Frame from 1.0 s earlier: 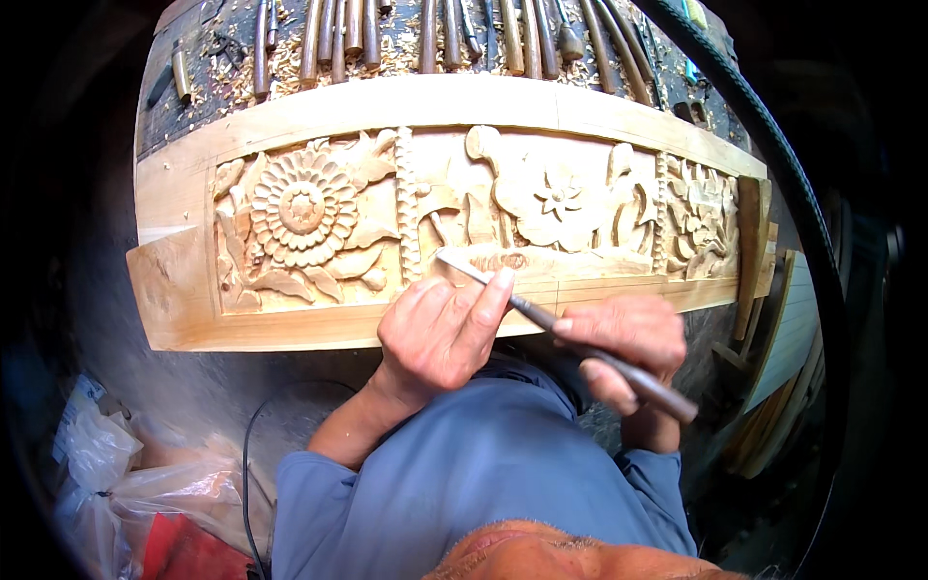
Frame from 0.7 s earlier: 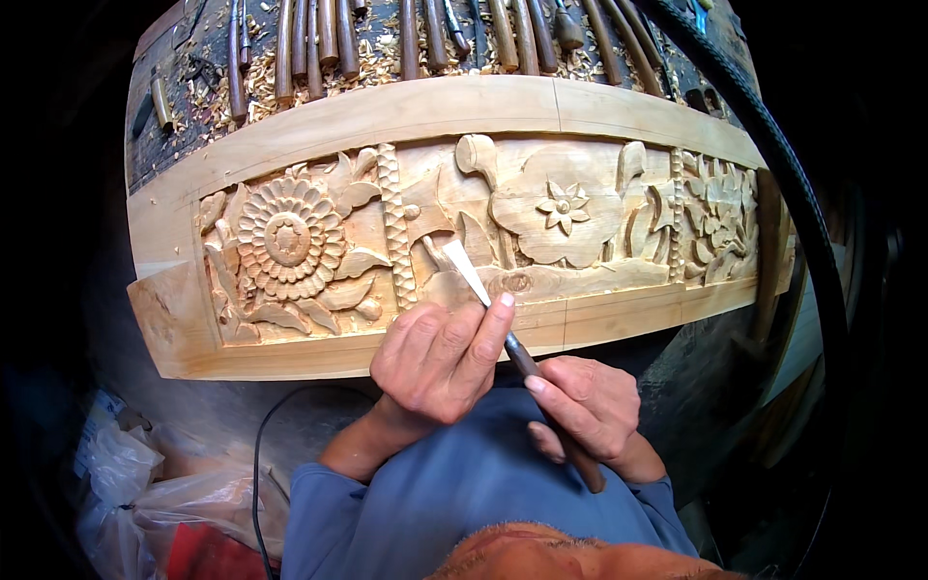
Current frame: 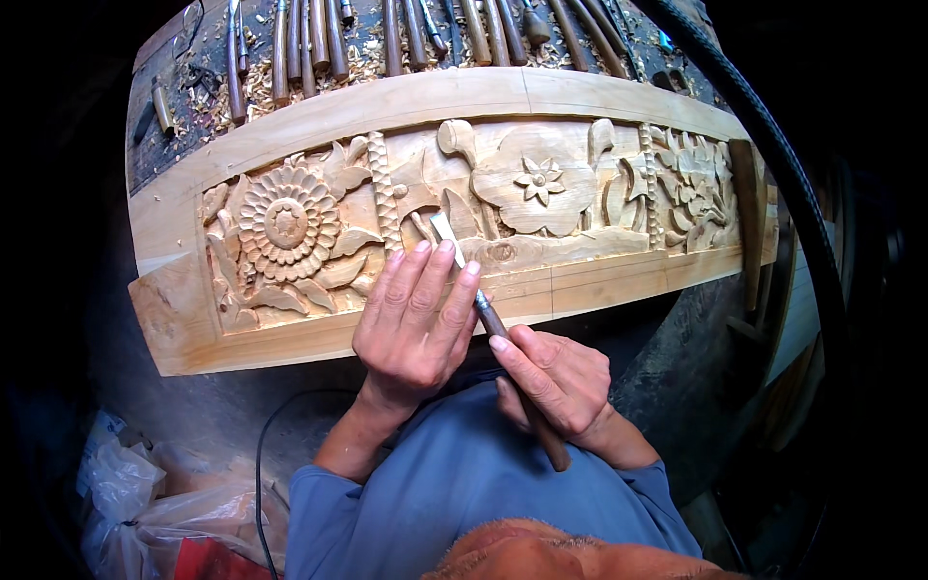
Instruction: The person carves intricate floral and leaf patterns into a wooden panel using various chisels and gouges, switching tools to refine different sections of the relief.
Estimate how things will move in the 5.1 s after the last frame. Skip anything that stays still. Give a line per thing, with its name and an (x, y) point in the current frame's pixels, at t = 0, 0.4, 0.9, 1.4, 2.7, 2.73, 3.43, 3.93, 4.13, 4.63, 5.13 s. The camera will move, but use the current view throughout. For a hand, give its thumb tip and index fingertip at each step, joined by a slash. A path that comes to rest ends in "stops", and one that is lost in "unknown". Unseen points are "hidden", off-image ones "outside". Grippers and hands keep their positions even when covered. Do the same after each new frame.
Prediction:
flat chisel with long dark brown handle: (496, 329) (497, 325) (501, 319) (454, 332) (487, 335) (488, 336) (479, 332) (463, 329) (505, 334) (659, 228) (644, 222)
left hand: (463, 293)/(473, 262) (467, 291)/(471, 256) (464, 289)/(467, 253) (457, 290)/(440, 258) (465, 306)/(450, 261) (465, 306)/(451, 262) (451, 301)/(447, 261) (434, 298)/(440, 258) (449, 310)/(442, 280) (404, 276)/(386, 267) (391, 262)/(374, 275)
right hand: (504, 368)/(497, 339) (508, 363)/(499, 333) (515, 355)/(502, 328) (447, 375)/(455, 342) (498, 361)/(472, 339) (500, 359)/(473, 340) (489, 356)/(468, 341) (473, 344)/(457, 330) (498, 371)/(488, 364) (636, 244)/(638, 224) (614, 244)/(628, 216)

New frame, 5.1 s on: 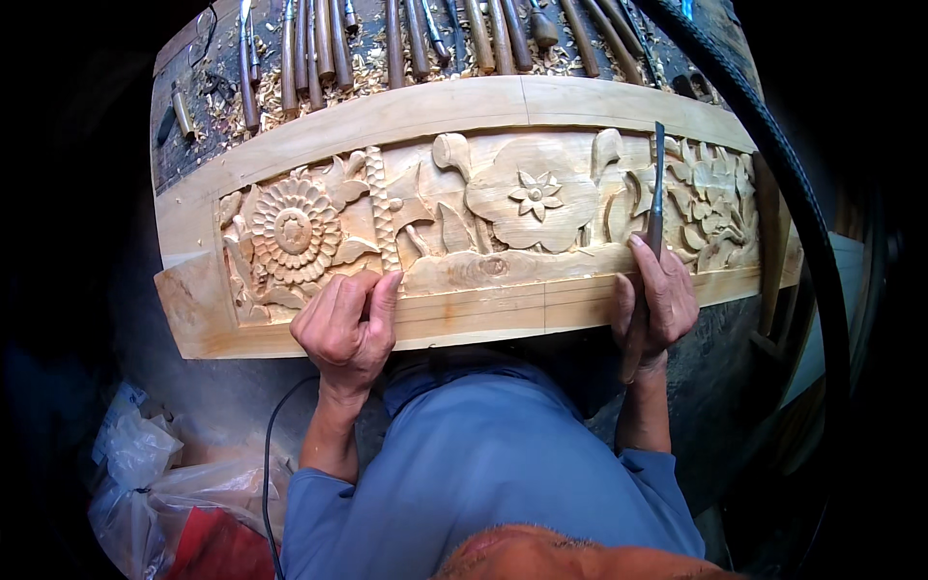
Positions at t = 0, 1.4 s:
flat chisel with long dark brown handle: (652, 242) (845, 114)
left hand: (394, 272)/(377, 284) (94, 189)/(96, 172)

